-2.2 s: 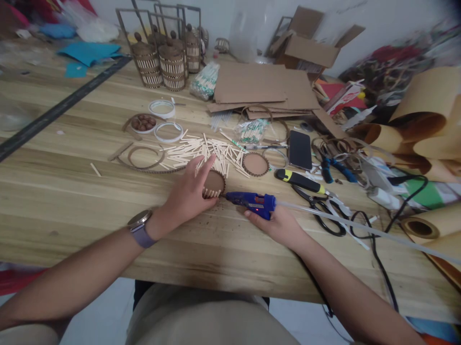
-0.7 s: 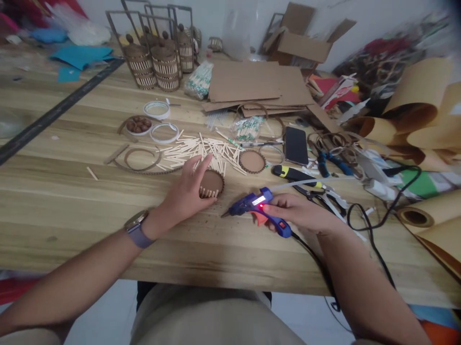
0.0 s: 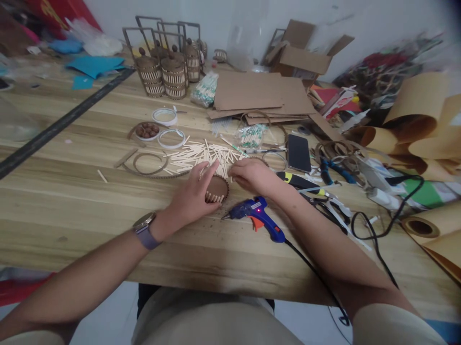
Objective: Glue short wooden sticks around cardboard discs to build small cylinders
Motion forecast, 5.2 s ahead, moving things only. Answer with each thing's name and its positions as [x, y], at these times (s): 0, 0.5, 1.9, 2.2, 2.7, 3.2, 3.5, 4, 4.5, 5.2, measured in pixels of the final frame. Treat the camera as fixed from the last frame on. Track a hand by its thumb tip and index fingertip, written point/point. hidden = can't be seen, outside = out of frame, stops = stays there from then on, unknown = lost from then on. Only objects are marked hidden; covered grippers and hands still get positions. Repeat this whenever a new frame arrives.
short wooden stick: [232, 178] [237, 187] [224, 195] [223, 195] [222, 196] hidden hidden hidden hidden hidden
right hand: [234, 176]/[229, 179] [244, 187]/[239, 187] [226, 196]/[228, 197] [226, 196]/[226, 197] [225, 196]/[225, 197] [248, 199]/[260, 204] [258, 228]/[270, 224] [262, 224]/[270, 219] unknown

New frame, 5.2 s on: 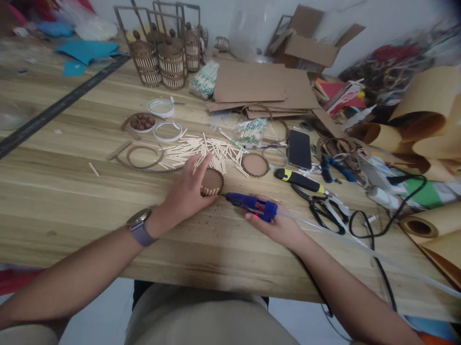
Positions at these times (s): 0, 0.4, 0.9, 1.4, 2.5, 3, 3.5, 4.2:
blue hot glue gun: [254, 205] [251, 205] [251, 206] [250, 206] [269, 201] [257, 210] stops
right hand: [244, 212]/[247, 214] [242, 212]/[244, 214] [241, 212]/[242, 212] [241, 213]/[241, 213] [257, 204]/[256, 215] [258, 198]/[277, 210] [240, 170]/[238, 172] [240, 178]/[236, 174]

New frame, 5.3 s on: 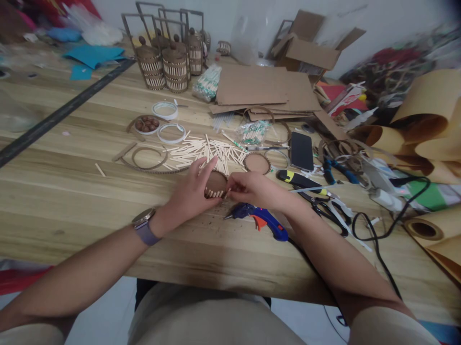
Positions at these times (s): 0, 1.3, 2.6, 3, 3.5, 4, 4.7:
blue hot glue gun: [259, 214] [259, 214] [270, 197] [271, 203] [262, 207] [259, 208] [258, 208]
right hand: [230, 194]/[230, 194] [226, 194]/[229, 195] [273, 212]/[280, 206] [257, 214]/[258, 215] [252, 215]/[246, 212] [249, 215]/[247, 213] [248, 214]/[247, 214]

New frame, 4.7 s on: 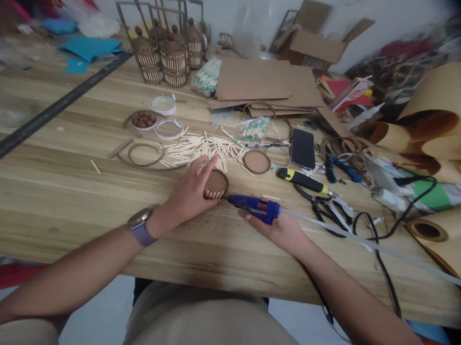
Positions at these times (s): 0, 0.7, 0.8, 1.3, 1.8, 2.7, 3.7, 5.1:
blue hot glue gun: [257, 207] [257, 207] [257, 207] [268, 205] [249, 226] stops
short wooden stick: [271, 196] [271, 196] [271, 196] [269, 197] [267, 198] [229, 194] [223, 194] hidden
right hand: [246, 213]/[246, 212] [246, 213]/[244, 211] [245, 213]/[243, 211] [259, 213]/[259, 224] [269, 199]/[274, 201] [231, 194]/[232, 192] [227, 194]/[225, 196] [259, 243]/[265, 238]

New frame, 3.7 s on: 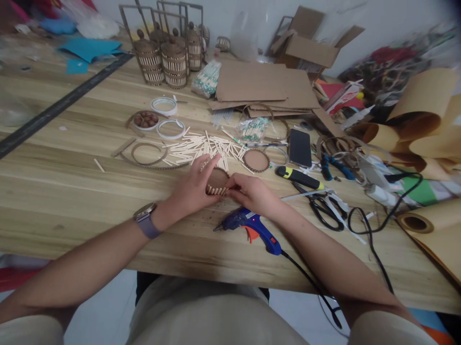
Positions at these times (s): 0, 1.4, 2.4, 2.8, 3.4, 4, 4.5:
blue hot glue gun: [250, 221] [250, 220] [267, 185] [264, 194] [259, 198] stops
right hand: [228, 191]/[227, 192] [260, 238]/[266, 233] [259, 200]/[256, 198] [252, 203]/[251, 204] [248, 205]/[248, 205] [247, 205]/[245, 202] [247, 205]/[245, 202]

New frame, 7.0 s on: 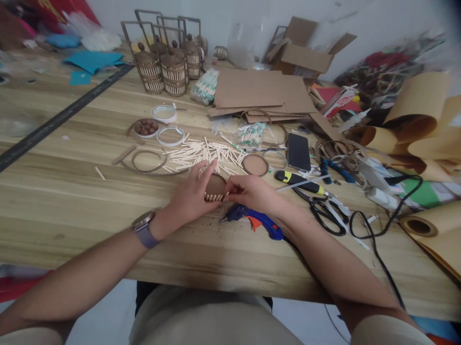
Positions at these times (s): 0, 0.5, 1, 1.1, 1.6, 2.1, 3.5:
blue hot glue gun: [254, 216] [254, 216] [254, 216] [254, 216] [254, 216] [256, 213] [263, 203]
right hand: [227, 198]/[228, 198] [225, 197]/[226, 198] [225, 197]/[227, 200] [226, 197]/[226, 200] [236, 194]/[241, 189] [269, 228]/[271, 224] [251, 211]/[251, 213]

